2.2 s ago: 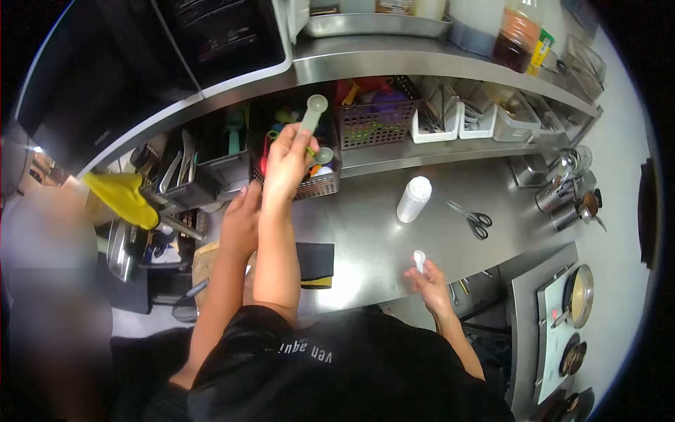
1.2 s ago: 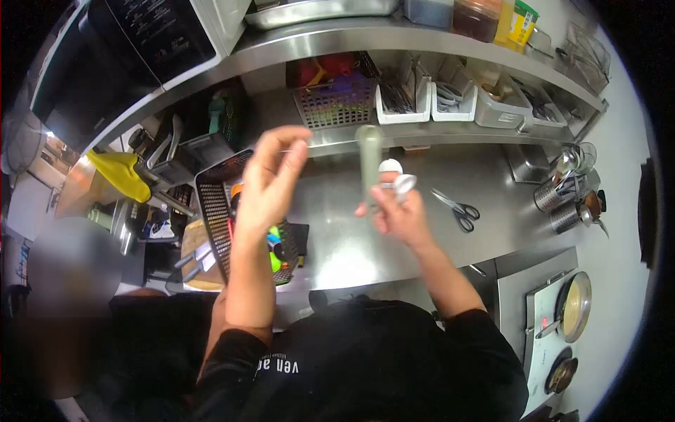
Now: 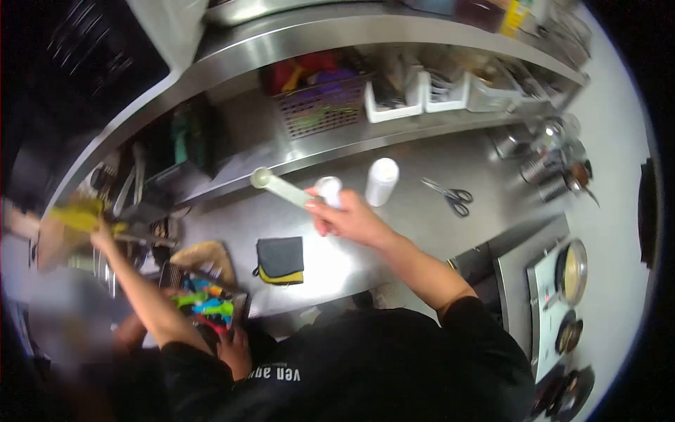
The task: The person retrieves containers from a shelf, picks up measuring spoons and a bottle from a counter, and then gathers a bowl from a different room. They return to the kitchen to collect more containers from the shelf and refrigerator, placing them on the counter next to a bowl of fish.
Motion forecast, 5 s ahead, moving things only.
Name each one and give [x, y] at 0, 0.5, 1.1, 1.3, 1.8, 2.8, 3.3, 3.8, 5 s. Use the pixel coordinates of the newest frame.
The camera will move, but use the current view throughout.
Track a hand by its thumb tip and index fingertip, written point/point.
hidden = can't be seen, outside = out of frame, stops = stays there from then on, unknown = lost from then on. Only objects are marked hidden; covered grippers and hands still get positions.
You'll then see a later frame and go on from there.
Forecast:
pale green measuring spoon: [283, 188] [94, 197] [399, 203] [463, 214] [506, 197] [449, 147] [474, 168] [455, 183] [466, 188]
small white measuring spoon: [329, 193] [107, 197] [436, 222] [491, 229] [524, 217] [489, 212] [562, 156] hidden [555, 143]
left hand: [192, 312]/[197, 303] [89, 207]/[89, 193] [394, 182]/[393, 164] [454, 192]/[459, 186] [485, 201]/[475, 191] [461, 142]/[448, 145] [480, 170]/[477, 181] [461, 183]/[458, 191] [470, 190]/[465, 191]
right hand: [305, 205]/[296, 196] [112, 204]/[116, 200] [417, 221]/[404, 210] [480, 227]/[469, 220] [514, 219]/[509, 207] [487, 213]/[481, 212] [557, 153]/[554, 157] [517, 73]/[521, 73] [557, 126]/[552, 118]

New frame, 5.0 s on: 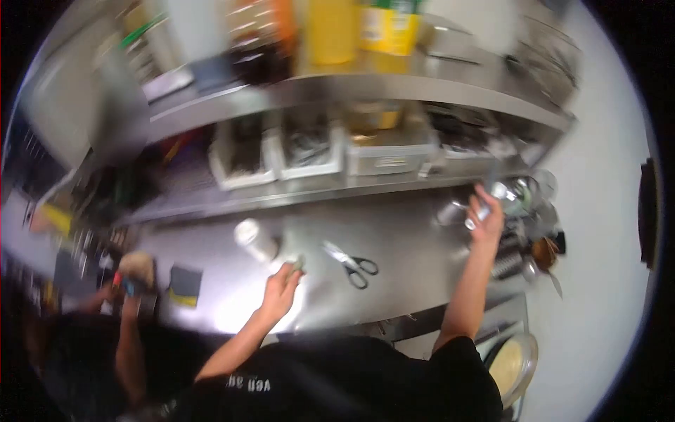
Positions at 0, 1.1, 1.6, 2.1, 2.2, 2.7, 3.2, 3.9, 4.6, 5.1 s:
pale green measuring spoon: [296, 266] [86, 203] [134, 299] hidden hidden hidden hidden hidden hidden hidden
small white measuring spoon: [480, 215] [402, 283] [373, 281] [326, 342] [300, 362] outside [106, 416] [78, 347] [60, 333] [48, 299]
kitchen knife with gray handle: [488, 186] [428, 243] [364, 243] [298, 332] [273, 365] outside [103, 418] [80, 350] [59, 337] [47, 302]
left hand: [297, 269]/[297, 269] [88, 217]/[82, 213] [139, 303]/[127, 298] [214, 388]/[195, 380] [220, 408]/[200, 404] outside outside [108, 418]/[108, 417] [74, 371]/[76, 372] [43, 324]/[44, 324]
right hand: [486, 192]/[482, 180] [424, 250]/[412, 254] [363, 257]/[359, 266] [319, 347]/[317, 338] [302, 366]/[292, 359] outside outside [81, 353]/[82, 354] [61, 337]/[62, 333] [49, 304]/[48, 301]

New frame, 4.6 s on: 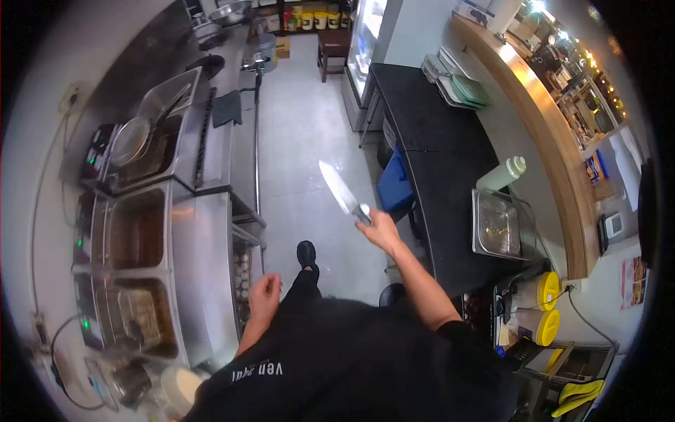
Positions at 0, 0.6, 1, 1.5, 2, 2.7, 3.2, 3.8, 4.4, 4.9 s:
small white measuring spoon: [366, 211] [382, 86] [298, 28] [258, 20] hidden hidden hidden hidden hidden hidden
kitchen knife with gray handle: [346, 196] [369, 77] [285, 28] [247, 28] [239, 28] hidden hidden hidden hidden hidden
left hand: [277, 276]/[277, 276] [315, 63]/[316, 66] [295, 32]/[298, 34] [251, 29]/[254, 30] [241, 26]/[239, 31] [263, 9]/[262, 11] [267, 14]/[266, 18] outside outside [133, 4]/[132, 1]
right hand: [360, 223]/[366, 217] [371, 88]/[376, 84] [297, 28]/[295, 27] [259, 21]/[259, 24] [250, 18]/[244, 20] outside outside/[265, 1] [208, 4]/[207, 6] [157, 12]/[156, 15] [143, 17]/[144, 19]

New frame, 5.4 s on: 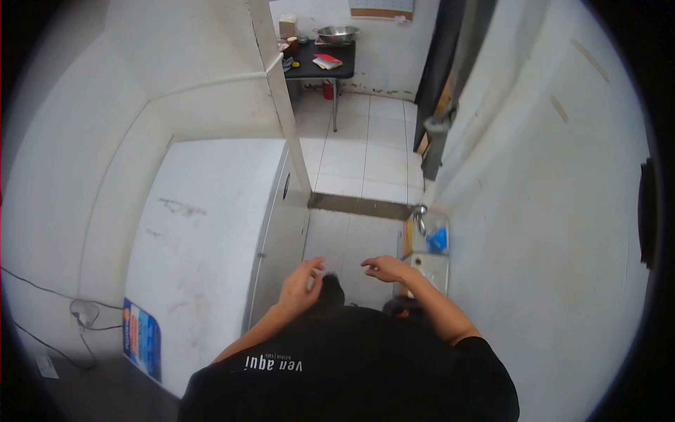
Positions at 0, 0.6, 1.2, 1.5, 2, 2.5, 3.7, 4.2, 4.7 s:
left hand: [319, 274]/[323, 258] [355, 92]/[355, 85] [296, 82]/[292, 80] [264, 98]/[259, 99] [211, 85]/[207, 84] [171, 100]/[167, 103] [125, 134]/[122, 137] [117, 143]/[117, 144] [109, 158]/[107, 160]
right hand: [366, 270]/[363, 262] [379, 112]/[376, 114] [293, 81]/[289, 84] [273, 88]/[270, 92] [216, 87]/[214, 91] [177, 100]/[177, 104] [123, 136]/[122, 140] [117, 140]/[116, 143] [109, 143]/[108, 145]

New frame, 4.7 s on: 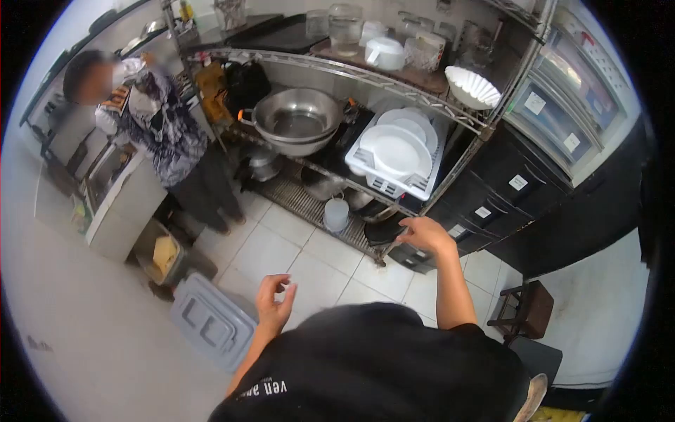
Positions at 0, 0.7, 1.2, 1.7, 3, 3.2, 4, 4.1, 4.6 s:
steel strainer bowl with orange handles: [297, 116] [297, 116] [297, 116] [297, 116] [297, 116] [297, 116] [301, 104] [292, 95] [297, 106]
left hand: [292, 283]/[284, 275] [249, 84]/[244, 69] [261, 74]/[260, 69] [271, 28]/[267, 22] [228, 18]/[225, 16] [262, 75]/[258, 73] [261, 110]/[262, 114] [255, 101]/[256, 105] [256, 108]/[258, 113]
right hand: [400, 237]/[404, 222] [483, 128]/[482, 124] [482, 104]/[494, 106] [482, 113]/[493, 115] [431, 75]/[436, 66] [388, 90]/[390, 84] [309, 103]/[331, 98] [303, 95]/[326, 88] [303, 116]/[323, 105]

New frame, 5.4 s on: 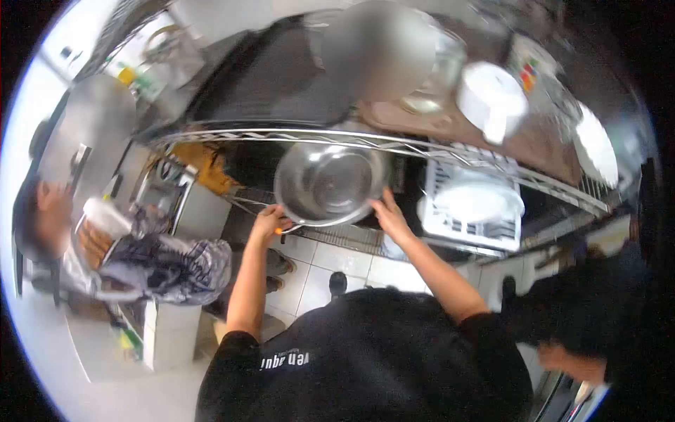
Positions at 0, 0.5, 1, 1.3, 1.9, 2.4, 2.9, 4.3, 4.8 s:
left hand: [281, 203]/[286, 205] [268, 191]/[254, 182] [351, 253]/[347, 244] [360, 269]/[363, 261] [420, 384]/[440, 368] outside outside unknown
right hand: [371, 198]/[381, 185] [391, 211]/[414, 186] [400, 234]/[404, 224] [380, 269]/[388, 267] [464, 369]/[472, 359] outside outside outside unknown

